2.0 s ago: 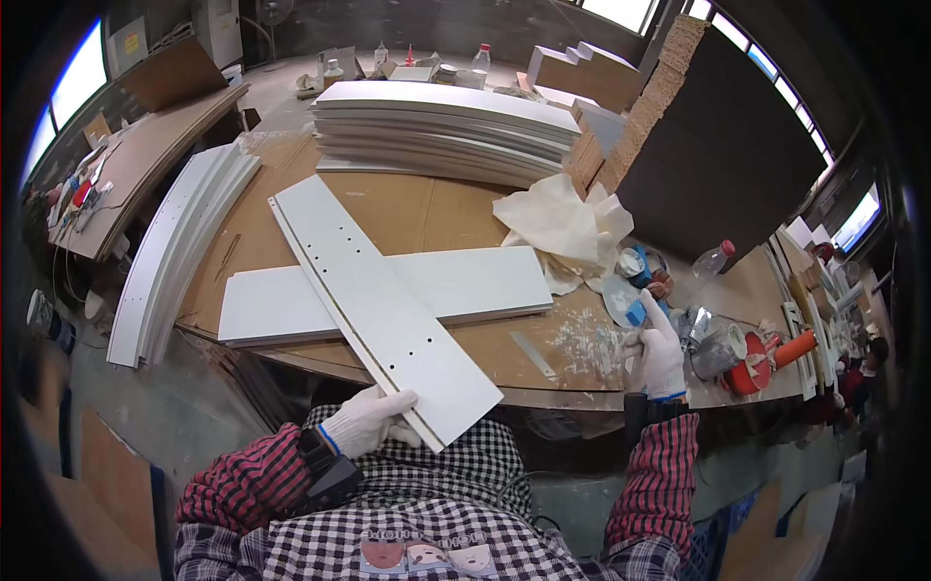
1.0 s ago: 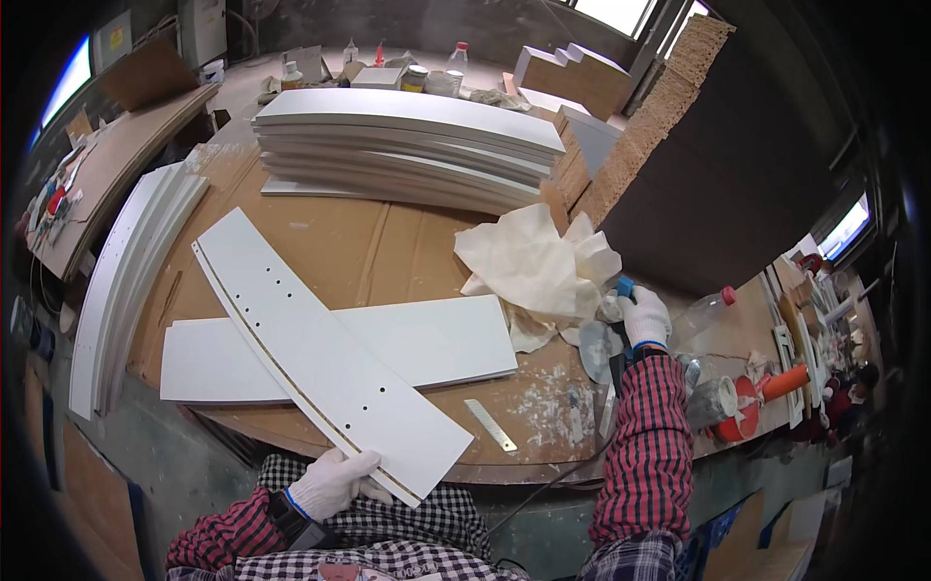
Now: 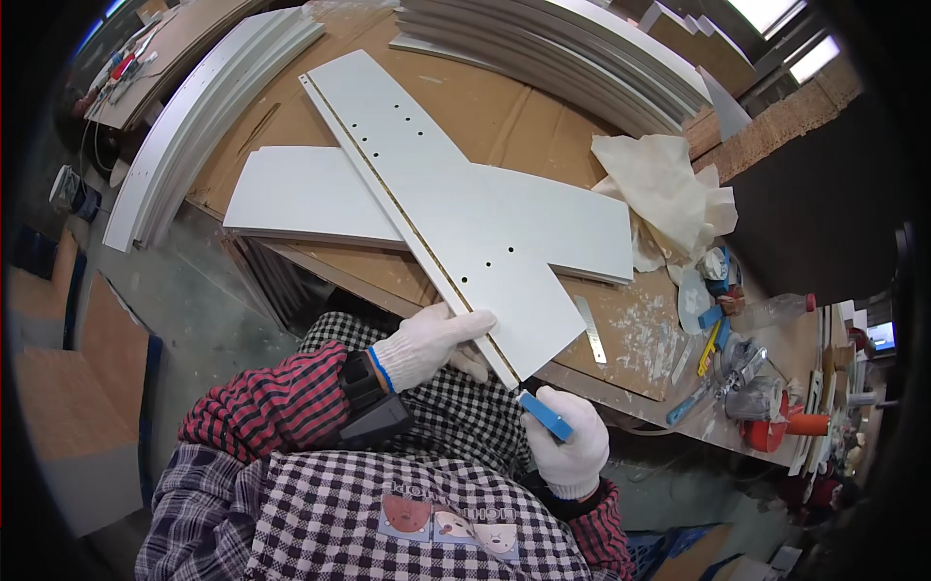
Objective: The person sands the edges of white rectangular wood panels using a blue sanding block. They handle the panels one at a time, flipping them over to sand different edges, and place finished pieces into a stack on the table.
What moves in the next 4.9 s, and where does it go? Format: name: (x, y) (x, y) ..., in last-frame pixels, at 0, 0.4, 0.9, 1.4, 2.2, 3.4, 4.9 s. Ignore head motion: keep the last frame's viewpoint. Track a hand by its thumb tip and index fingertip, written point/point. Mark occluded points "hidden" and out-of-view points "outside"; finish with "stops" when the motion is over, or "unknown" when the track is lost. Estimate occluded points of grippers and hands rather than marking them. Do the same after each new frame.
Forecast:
white wood panel with groove and holes: (436, 218) (438, 213) (440, 212) (439, 213) (436, 214) (381, 213) (337, 224)
blue sanding block: (545, 415) (525, 411) (526, 413) (527, 418) (578, 437) (705, 309) (672, 310)
left hand: (489, 315)/(488, 318) (492, 317)/(497, 320) (494, 318)/(498, 323) (493, 319)/(495, 324) (491, 315)/(494, 319) (319, 334)/(338, 330) (185, 334)/(207, 322)
right hand: (526, 415)/(547, 393) (519, 412)/(530, 385) (519, 408)/(531, 390) (524, 423)/(529, 404) (561, 446)/(559, 432) (690, 305)/(706, 299) (676, 320)/(684, 303)

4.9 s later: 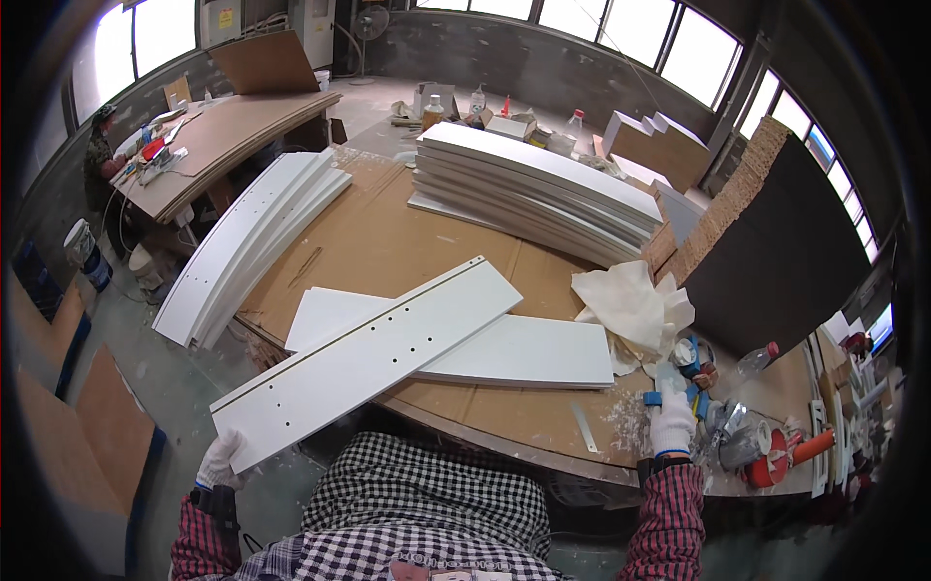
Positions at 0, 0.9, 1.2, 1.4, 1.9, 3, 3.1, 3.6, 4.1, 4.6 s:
white wood panel with groove and holes: (371, 357) (402, 398) (402, 399) (401, 398) (402, 398) (404, 402) (408, 401) (379, 407) (347, 390) (195, 256)
blue sanding block: (653, 398) (595, 366) (584, 360) (588, 359) (596, 341) (555, 283) (560, 284) (565, 277) (603, 293) (606, 392)
left hand: (229, 431)/(246, 426) (238, 446)/(256, 434) (239, 447)/(257, 435) (239, 447)/(256, 435) (242, 445)/(260, 436) (247, 448)/(263, 438) (247, 450)/(264, 438) (253, 446)/(265, 433) (219, 442)/(236, 435) (143, 357)/(158, 351)
right hand: (658, 405)/(663, 390) (593, 374)/(600, 353) (582, 368)/(588, 349) (584, 368)/(592, 348) (600, 346)/(593, 332) (554, 289)/(561, 279) (555, 289)/(564, 280) (573, 282)/(564, 271) (611, 295)/(606, 284) (614, 395)/(611, 373)

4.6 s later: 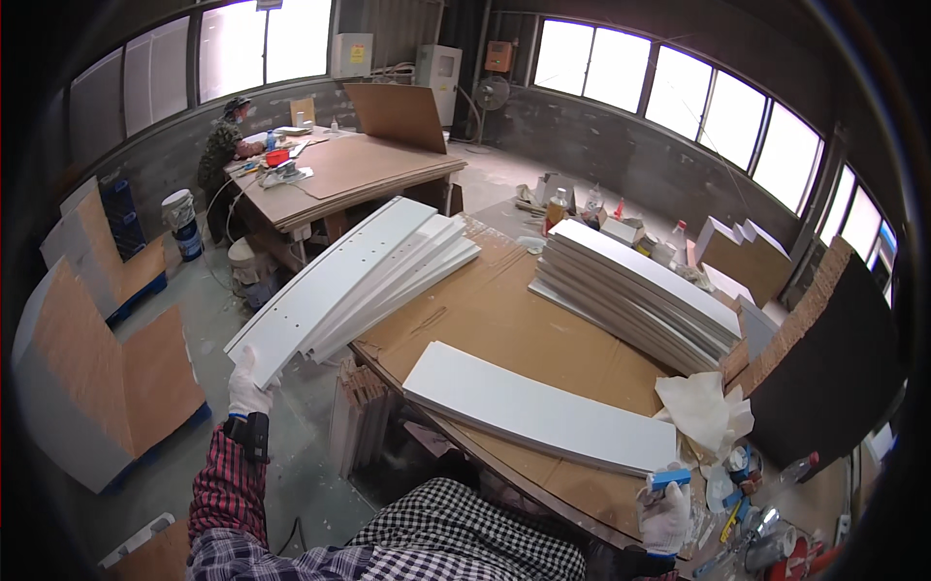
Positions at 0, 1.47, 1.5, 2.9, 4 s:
white wood panel with groove and holes: (327, 279) (346, 270) stops
blue sanding block: (669, 478) (723, 489) (723, 488) (718, 494) (718, 494)
cream wiping cloth: (698, 411) (698, 411) (698, 411) (687, 424) (598, 415)
left hand: (244, 345)/(261, 346) (400, 385)/(389, 373) (400, 386)/(390, 375) (380, 386)/(380, 373) (426, 395)/(414, 375)
right hand: (674, 482)/(675, 464) (718, 494)/(738, 478) (717, 493)/(739, 476) (678, 445)/(680, 452) (576, 421)/(589, 414)

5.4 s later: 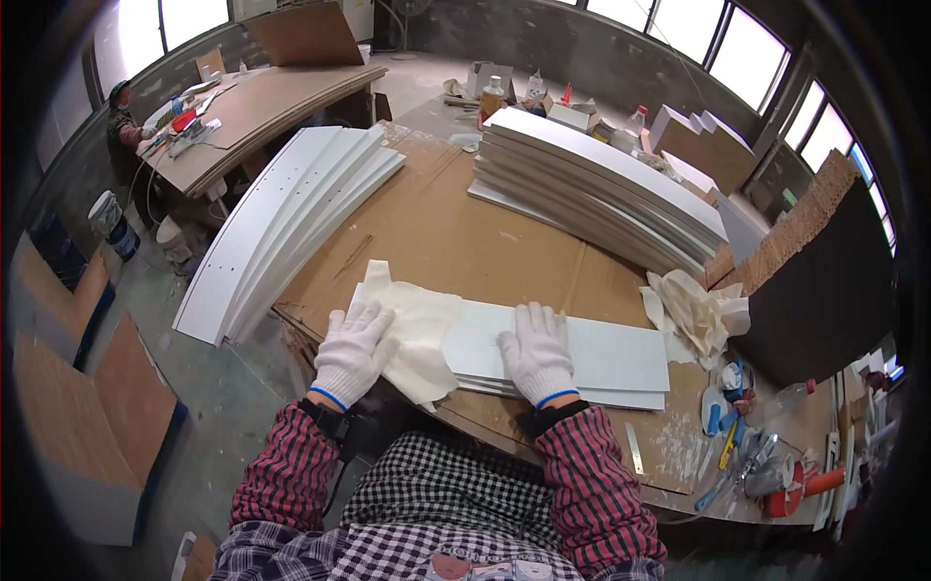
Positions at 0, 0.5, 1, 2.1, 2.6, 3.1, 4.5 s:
white wood panel with groove and holes: (495, 343) (495, 343) (495, 343) (458, 337) (468, 342) (454, 344) (476, 378)
cream wiping cloth: (413, 334) (441, 365) (493, 308) (376, 332) (380, 293) (477, 409) (508, 363)
left hand: (395, 343)/(388, 316) (420, 372)/(424, 363) (334, 349)/(335, 337) (365, 353)/(350, 343) (365, 352)/(351, 343) (362, 361)/(344, 340) (362, 404)/(351, 399)
right hand: (505, 336)/(520, 311) (442, 397)/(448, 347) (472, 323)/(483, 284) (369, 340)/(375, 335) (373, 305)/(378, 306) (480, 419)/(482, 415) (500, 388)/(507, 349)

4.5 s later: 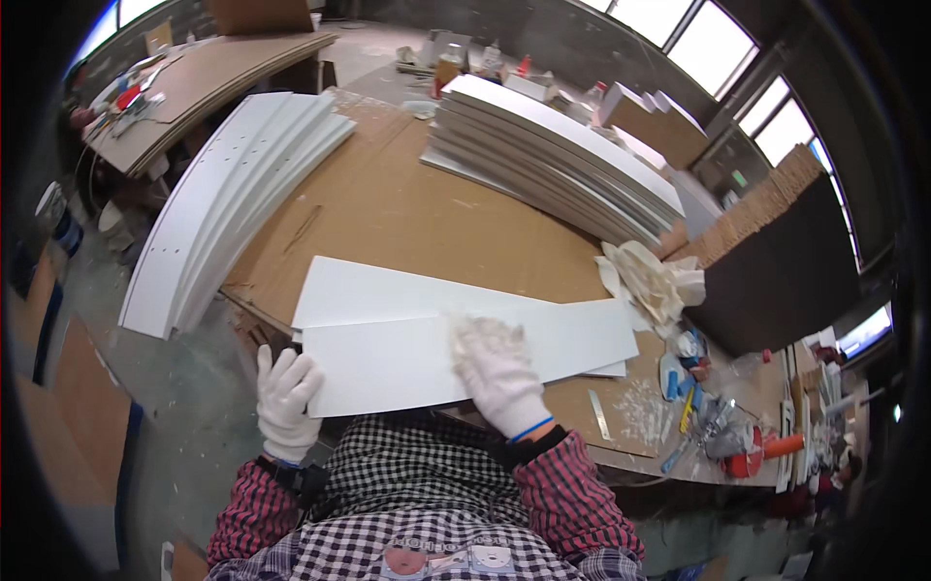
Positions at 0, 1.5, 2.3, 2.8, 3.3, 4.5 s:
white wood panel with groove and holes: (458, 356) (411, 386) (428, 371) (424, 384) (447, 375) (452, 368)
cream wiping cloth: (473, 337) (308, 439) (344, 472) (451, 325) (627, 284) (655, 368)
left hand: (328, 386)/(317, 382) (232, 401)/(299, 388) (289, 422)/(306, 398) (272, 450)/(278, 420) (273, 446)/(279, 419) (262, 423)/(266, 404)
right hand: (469, 363)/(475, 323) (328, 465)/(289, 454) (356, 484)/(332, 478) (452, 362)/(445, 315) (609, 298)/(625, 274) (661, 363)/(663, 356)

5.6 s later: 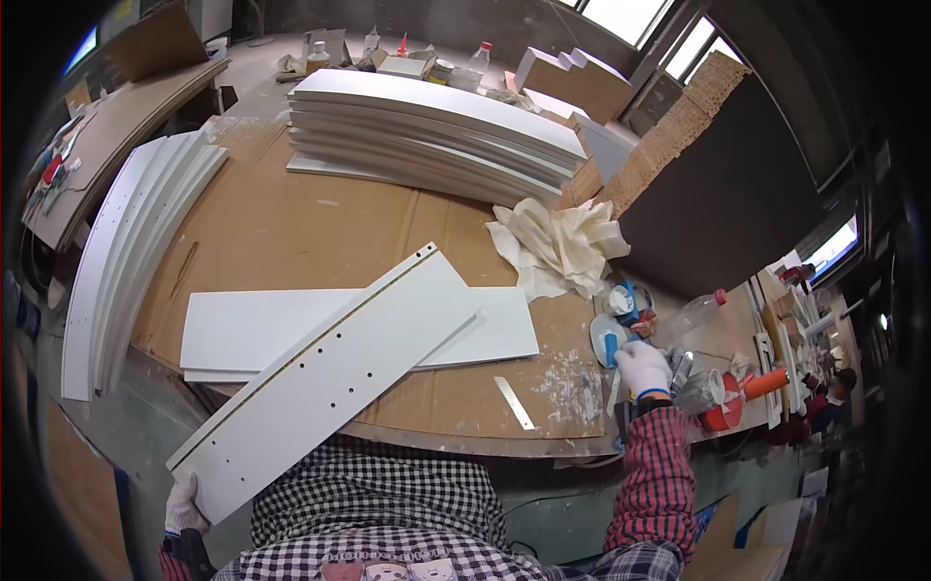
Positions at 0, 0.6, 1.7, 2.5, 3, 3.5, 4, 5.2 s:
white wood panel with groove and holes: (332, 379) (326, 385) (333, 401) (331, 402) (332, 402) (331, 398) (324, 356) (320, 350)
blue sanding block: (611, 349) (607, 337) (422, 231) (420, 230) (417, 238) (445, 249) (472, 323) (443, 420)
left hand: (186, 471)/(195, 459) (194, 476)/(203, 460) (197, 484)/(208, 468) (198, 485)/(208, 469) (195, 484)/(206, 467) (184, 474)/(197, 461) (160, 440)/(151, 423) (435, 428)/(433, 416)
right hand: (622, 342)/(630, 339) (606, 343)/(617, 336) (427, 243)/(445, 232) (426, 237)/(440, 242) (425, 241)/(442, 231) (462, 247)/(451, 253) (501, 312)/(465, 310) (508, 403)/(512, 399)

